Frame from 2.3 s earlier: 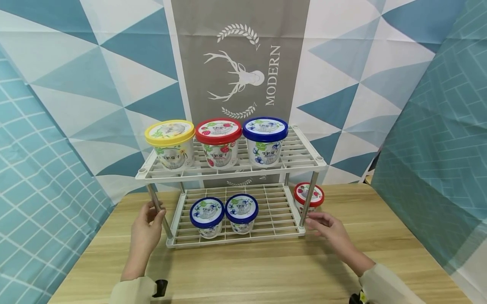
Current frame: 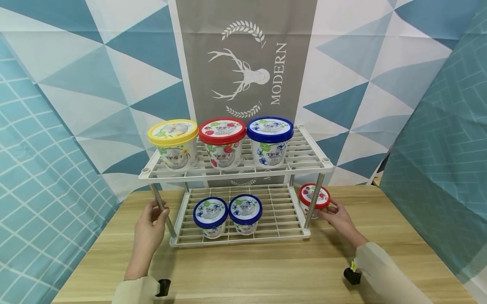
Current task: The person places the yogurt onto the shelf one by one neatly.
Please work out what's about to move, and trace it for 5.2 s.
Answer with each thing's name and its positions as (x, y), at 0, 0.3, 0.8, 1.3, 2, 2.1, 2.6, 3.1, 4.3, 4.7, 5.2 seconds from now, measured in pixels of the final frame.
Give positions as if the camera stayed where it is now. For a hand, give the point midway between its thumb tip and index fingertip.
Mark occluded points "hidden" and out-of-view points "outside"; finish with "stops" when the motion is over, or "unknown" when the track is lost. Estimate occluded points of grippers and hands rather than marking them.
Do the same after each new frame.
red-lidded strawberry yogurt cup: (314, 201) (313, 201) (314, 201) (313, 201) (314, 201) (314, 202) (319, 205) (327, 209) (334, 219) (336, 223) (334, 227)
right hand: (321, 206) (319, 207) (315, 207) (312, 201) (314, 201) (314, 200) (317, 205) (326, 211) (335, 219) (335, 225) (334, 229)

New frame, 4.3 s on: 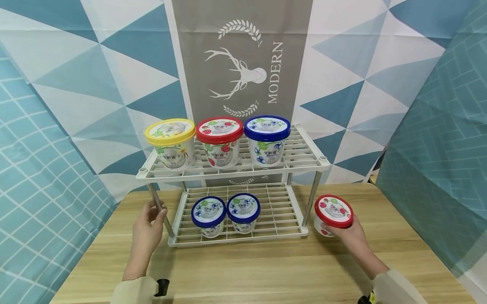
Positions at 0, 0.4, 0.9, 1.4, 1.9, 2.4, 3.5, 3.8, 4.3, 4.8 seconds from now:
red-lidded strawberry yogurt cup: (332, 216) (333, 221) (331, 224) (330, 227) (325, 229) (317, 229) (298, 224) (293, 223) (290, 220) (286, 217)
right hand: (332, 217) (332, 223) (331, 227) (328, 228) (324, 230) (316, 230) (296, 224) (291, 224) (287, 221) (283, 218)

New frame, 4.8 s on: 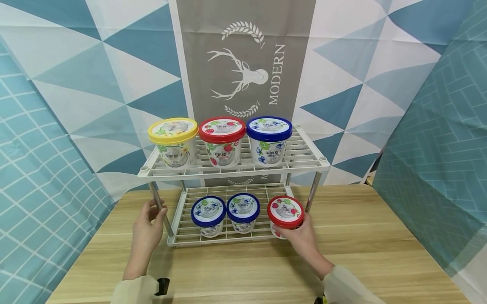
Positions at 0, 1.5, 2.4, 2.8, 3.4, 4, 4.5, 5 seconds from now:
red-lidded strawberry yogurt cup: (285, 217) (279, 212) stops
right hand: (283, 218) (276, 212) (274, 211) (273, 211) (273, 211) (275, 216) stops

